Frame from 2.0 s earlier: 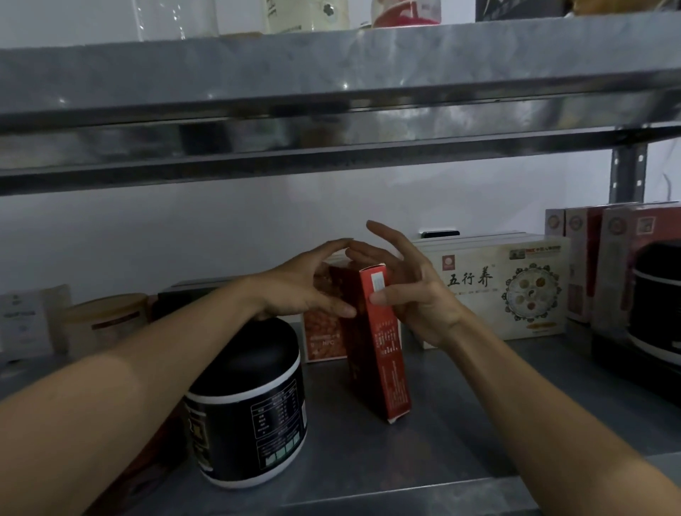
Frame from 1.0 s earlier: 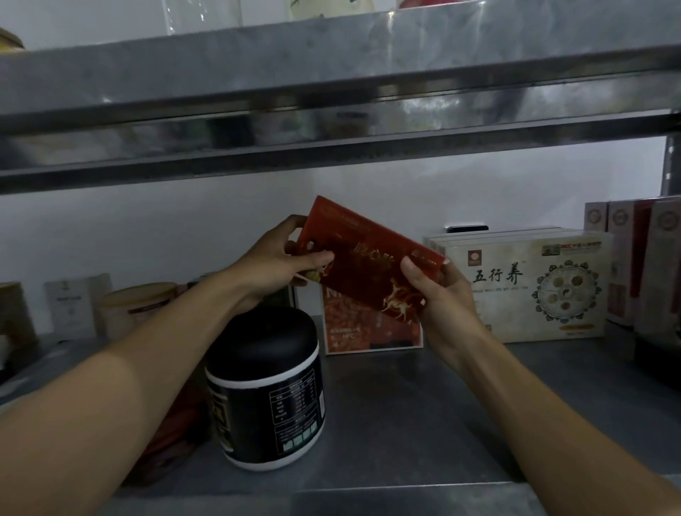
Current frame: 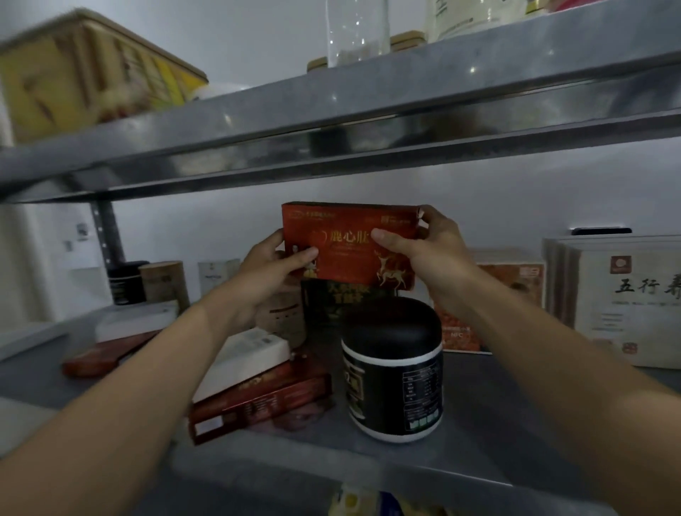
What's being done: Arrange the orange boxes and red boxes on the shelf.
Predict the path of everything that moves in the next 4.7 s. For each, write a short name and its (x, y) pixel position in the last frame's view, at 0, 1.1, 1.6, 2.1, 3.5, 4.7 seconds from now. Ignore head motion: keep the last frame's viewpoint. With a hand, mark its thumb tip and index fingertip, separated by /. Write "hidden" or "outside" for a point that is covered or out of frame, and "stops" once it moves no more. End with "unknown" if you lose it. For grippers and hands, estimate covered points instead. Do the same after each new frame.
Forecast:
red box with gold deer: (351, 245) (267, 279) (230, 293) (212, 303) (247, 296) (273, 304)
small white box: (239, 362) (199, 351) (122, 334) (120, 326) stops
dark green flat box: hidden hidden (197, 343) (197, 343) (224, 340) (254, 343)
left hand: (319, 249)/(313, 232) (199, 368)/(213, 310) (133, 341)/(131, 304) (139, 337)/(130, 306) (216, 360)/(229, 335) (237, 349)/(244, 326)
right hand: (372, 228)/(390, 210) (276, 268)/(308, 259) (239, 282)/(267, 273) (225, 292)/(249, 283) (260, 285)/(285, 279) (281, 295)/(311, 284)

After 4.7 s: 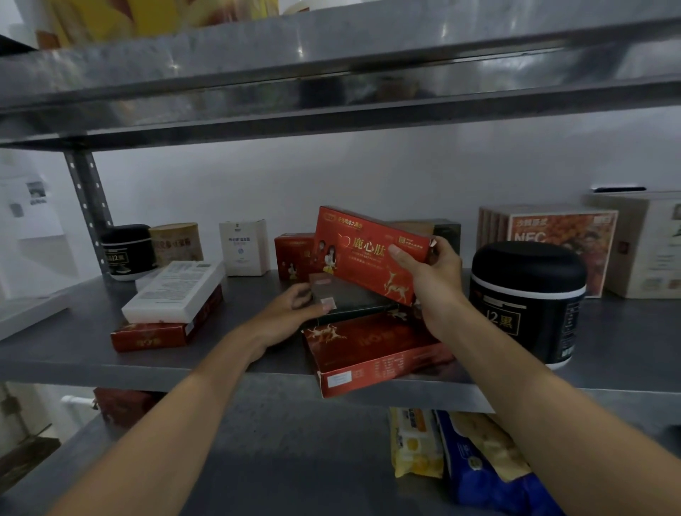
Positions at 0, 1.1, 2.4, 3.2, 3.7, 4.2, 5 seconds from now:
red box with gold deer: (372, 255) (373, 256) (355, 253) (341, 269) (337, 266) (288, 266) (265, 267)
red box with gold deer: (375, 351) (375, 351) (351, 352) (289, 325) (292, 320) (249, 312) (245, 310)
dark green flat box: (349, 297) (360, 301) (345, 320) stops
left hand: (334, 303)/(323, 283) (339, 311)/(332, 289) (307, 386)/(316, 326) (252, 321)/(236, 291) (256, 313)/(244, 283) (211, 306)/(201, 271) (200, 312)/(190, 278)
right hand: (390, 244)/(410, 234) (394, 244)/(411, 233) (377, 238)/(399, 229) (364, 267)/(386, 246) (356, 267)/(374, 245) (303, 264)/(323, 246) (286, 274)/(297, 257)

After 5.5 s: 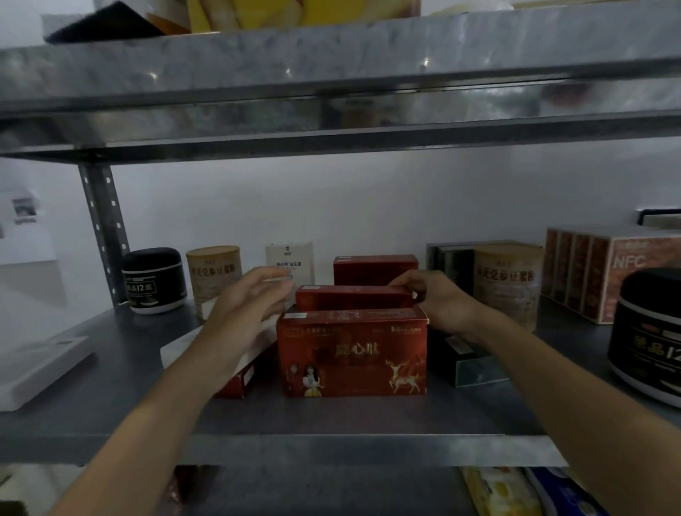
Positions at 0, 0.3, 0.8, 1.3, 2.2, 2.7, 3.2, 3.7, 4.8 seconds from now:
red box with gold deer: (354, 299) (356, 297) (351, 293) (350, 292) (374, 290) (374, 289) (373, 290) (386, 263) (386, 263)
red box with gold deer: (353, 353) (353, 353) (353, 353) (353, 353) (353, 353) (353, 353) (353, 353) (353, 353) (347, 309)
left hand: (294, 283)/(298, 271) (322, 294)/(325, 273) (321, 287)/(323, 269) (319, 282)/(320, 267) (314, 289)/(317, 273) (315, 297)/(316, 287) (312, 294)/(314, 290) (318, 283)/(326, 279) (321, 299)/(327, 276)
right hand: (390, 316)/(386, 293) (388, 314)/(384, 289) (380, 298)/(380, 267) (380, 292)/(378, 266) (406, 287)/(407, 262) (391, 287)/(398, 260) (391, 286)/(401, 258) (376, 277)/(377, 271) (414, 332)/(418, 299)

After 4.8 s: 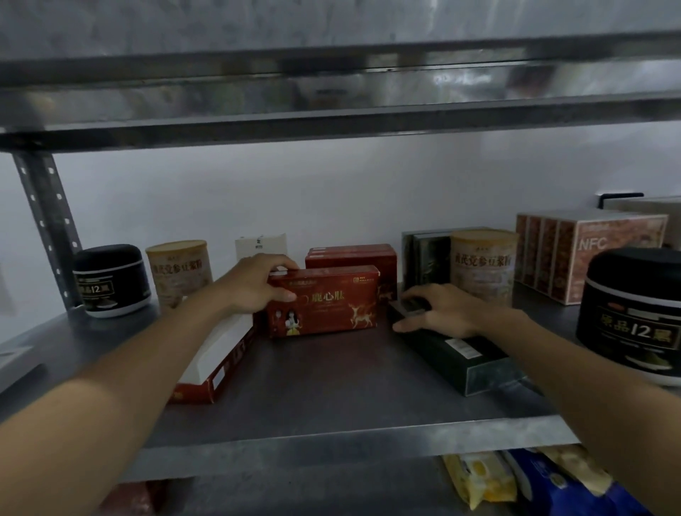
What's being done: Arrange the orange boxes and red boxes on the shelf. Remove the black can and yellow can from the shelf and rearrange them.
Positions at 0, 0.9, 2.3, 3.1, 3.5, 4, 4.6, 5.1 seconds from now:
red box with gold deer: (323, 302) (359, 287) (354, 287) (355, 286) (349, 284) stops
beige can with yellow lid: (483, 268) (483, 268) (483, 268) (483, 268) (483, 268) (483, 267) (502, 227) outside
left hand: (296, 293)/(301, 268) (340, 282)/(331, 252) (335, 281)/(328, 255) (337, 269)/(327, 243) (388, 297)/(385, 274) (385, 310)/(385, 289) (388, 306)/(385, 282) (538, 270)/(515, 230)
right hand: (392, 323)/(395, 289) (392, 321)/(396, 293) (391, 320)/(399, 292) (394, 310)/(403, 300) (459, 257)/(520, 225) (448, 260)/(507, 242) (464, 225)/(535, 171) outside

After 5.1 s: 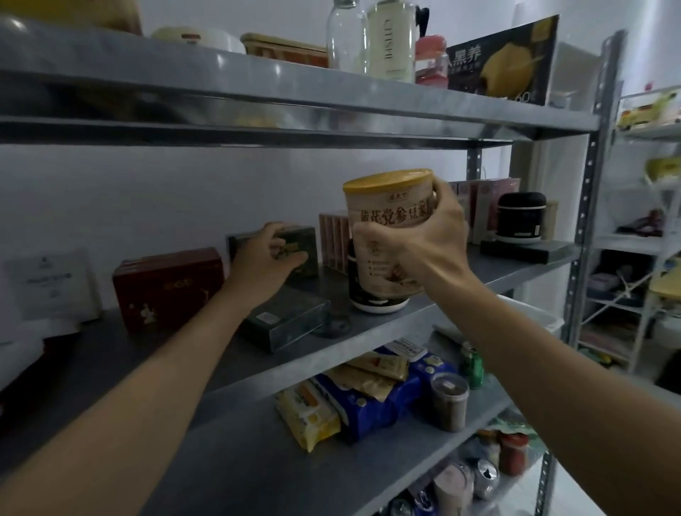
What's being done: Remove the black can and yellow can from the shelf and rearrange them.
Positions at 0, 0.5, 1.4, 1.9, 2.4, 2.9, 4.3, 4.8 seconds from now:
black can with white bands: (375, 298) (392, 271) (322, 492) hidden hidden hidden hidden outside
beige can with yellow lid: (392, 233) (494, 256) (489, 427) outside outside outside outside outside
left hand: (307, 252)/(293, 225) (414, 274)/(353, 226) (389, 473)/(233, 411) unknown
right hand: (357, 219)/(409, 179) (465, 246)/(503, 205) (472, 457)/(467, 350) unknown

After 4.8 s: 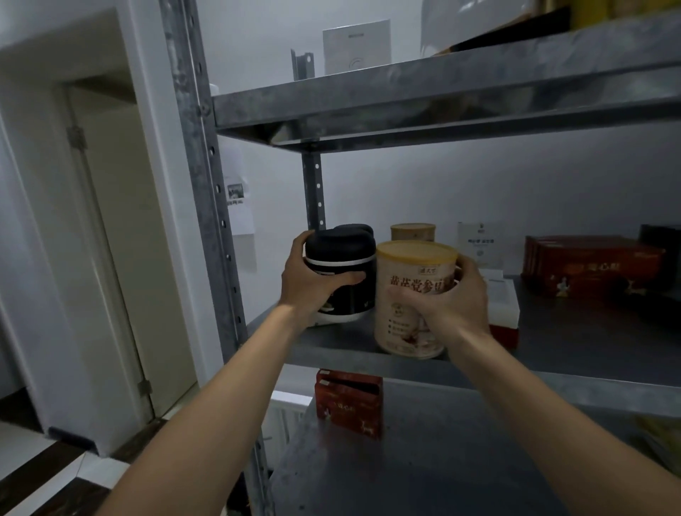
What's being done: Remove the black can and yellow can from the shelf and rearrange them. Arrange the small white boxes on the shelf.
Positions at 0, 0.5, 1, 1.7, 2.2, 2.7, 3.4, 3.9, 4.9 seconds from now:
small white box: (502, 301) (502, 301) (502, 301) (502, 301) (502, 301) (494, 301) (633, 303) (611, 279) (576, 282)
black can with white bands: (340, 276) (360, 266) (358, 274) (352, 277) stops
beige can with yellow lid: (415, 299) (427, 292) (423, 291) (412, 289) stops
small white box: hidden hidden hidden hidden hidden (476, 273) (476, 273) (496, 272) (473, 274)
left hand: (365, 275)/(325, 233) (380, 265)/(345, 228) (378, 276)/(343, 241) (367, 280)/(337, 243) (365, 281)/(341, 253) (394, 297)/(374, 272) (534, 316)/(505, 285) (531, 264)/(513, 245) (493, 277)/(482, 253)
right hand: (388, 288)/(437, 251) (401, 279)/(452, 247) (393, 280)/(444, 249) (386, 280)/(425, 248) (451, 293)/(478, 255) (508, 318)/(510, 286) (648, 267)/(669, 252) (623, 246)/(638, 235) (582, 264)/(593, 251)

